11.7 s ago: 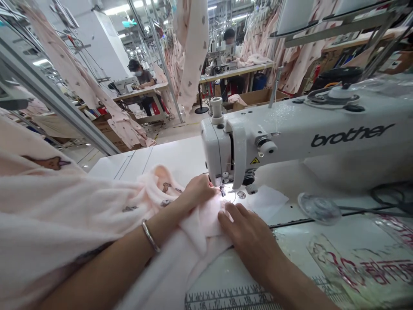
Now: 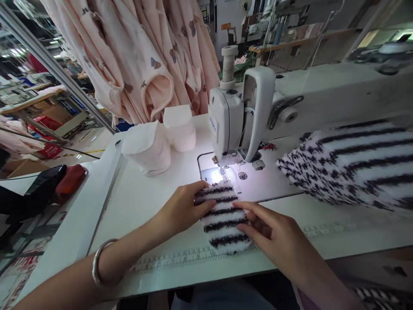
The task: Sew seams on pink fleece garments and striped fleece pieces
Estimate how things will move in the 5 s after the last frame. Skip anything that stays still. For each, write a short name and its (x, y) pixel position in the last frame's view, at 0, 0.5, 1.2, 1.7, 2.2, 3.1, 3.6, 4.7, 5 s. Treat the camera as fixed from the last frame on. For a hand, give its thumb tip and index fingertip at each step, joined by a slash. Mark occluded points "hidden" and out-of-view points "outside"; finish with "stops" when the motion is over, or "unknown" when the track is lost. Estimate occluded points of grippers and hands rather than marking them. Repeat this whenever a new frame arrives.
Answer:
black-and-white striped fleece piece: (223, 218) (219, 221) (224, 213) (215, 215) (224, 213) (220, 201) (218, 199) (216, 193) (214, 183)
left hand: (215, 202)/(214, 202) (214, 189)/(212, 193) (217, 180)/(217, 179) (213, 191)/(208, 189) (225, 205)/(236, 190) (217, 188)/(227, 179) (210, 206)/(213, 208) (216, 216)/(226, 213) (215, 205)/(224, 203)
right hand: (243, 222)/(234, 206) (243, 223)/(229, 201) (246, 216)/(239, 198) (239, 212)/(224, 196) (237, 209)/(226, 196) (240, 196)/(222, 180) (246, 194)/(229, 201) (238, 234)/(223, 217) (237, 219)/(223, 204)

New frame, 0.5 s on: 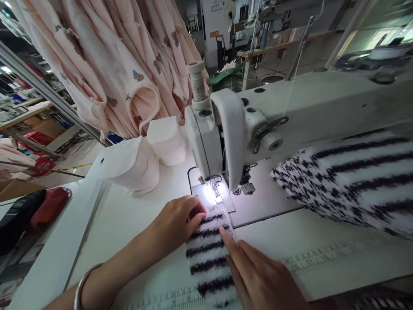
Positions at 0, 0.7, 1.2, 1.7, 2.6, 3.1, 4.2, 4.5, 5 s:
black-and-white striped fleece piece: (211, 254) (215, 245) (206, 246) (215, 245) (211, 228) (209, 226) (206, 218) (204, 206) (196, 190)
left hand: (204, 212)/(203, 217) (206, 202)/(207, 201) (204, 214)/(199, 212) (215, 235)/(227, 215) (207, 211)/(218, 200) (199, 235)/(203, 238) (206, 251)/(218, 245) (204, 236)/(216, 230) (201, 212)/(208, 210)
right hand: (238, 256)/(221, 227) (240, 248)/(231, 224) (232, 243)/(215, 220) (231, 239)/(218, 220) (233, 221)/(213, 201) (240, 218)/(222, 226) (232, 272)/(215, 247) (230, 252)/(215, 230) (237, 219)/(209, 206)

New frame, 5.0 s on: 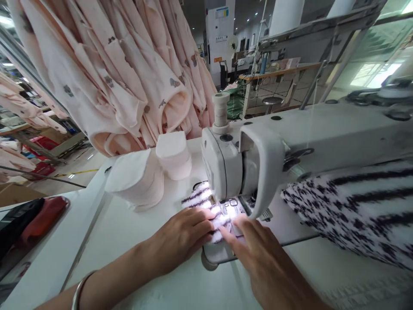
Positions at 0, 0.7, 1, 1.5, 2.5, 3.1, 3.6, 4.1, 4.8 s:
black-and-white striped fleece piece: (205, 209) (208, 224) (215, 226) (211, 234) (215, 227) (214, 228) (201, 202) (198, 190) (193, 205)
left hand: (211, 235)/(218, 233) (208, 227)/(222, 226) (211, 233)/(218, 228) (204, 240)/(219, 236) (222, 257)/(229, 260) (229, 269)/(242, 262) (221, 235)/(230, 225) (207, 217)/(212, 217) (199, 225)/(203, 228)
right hand: (251, 247)/(219, 228) (241, 259)/(218, 229) (253, 245)/(225, 226) (254, 251)/(220, 227) (292, 296)/(246, 249) (267, 285)/(235, 253) (253, 238)/(227, 221) (273, 257)/(236, 232) (249, 281)/(236, 258)

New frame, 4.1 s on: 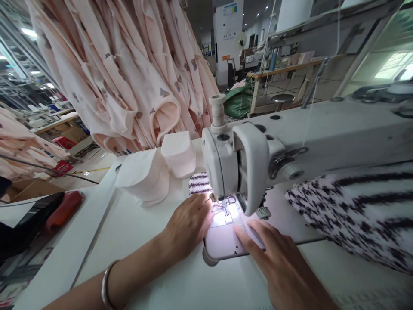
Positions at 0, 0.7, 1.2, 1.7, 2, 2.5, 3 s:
black-and-white striped fleece piece: (200, 188) (195, 202) (195, 250) outside outside outside outside
left hand: (209, 213)/(213, 214) (201, 221)/(204, 224) unknown
right hand: (273, 256)/(236, 229) (247, 276)/(235, 254) unknown

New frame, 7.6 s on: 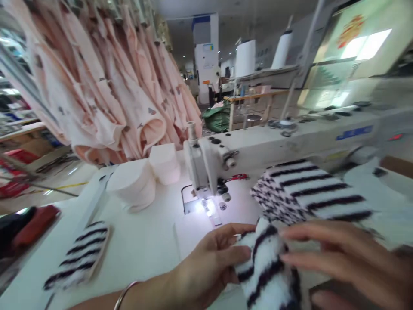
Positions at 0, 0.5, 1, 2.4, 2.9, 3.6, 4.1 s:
black-and-white striped fleece piece: (268, 269) (196, 245) (201, 263) (202, 233) (204, 236) (202, 236) (199, 223)
left hand: (252, 246)/(255, 232) (184, 232)/(188, 218) (189, 230)/(191, 228) (196, 228)/(208, 214) (196, 228)/(206, 217) (196, 247)/(199, 247) (198, 246)/(208, 242)

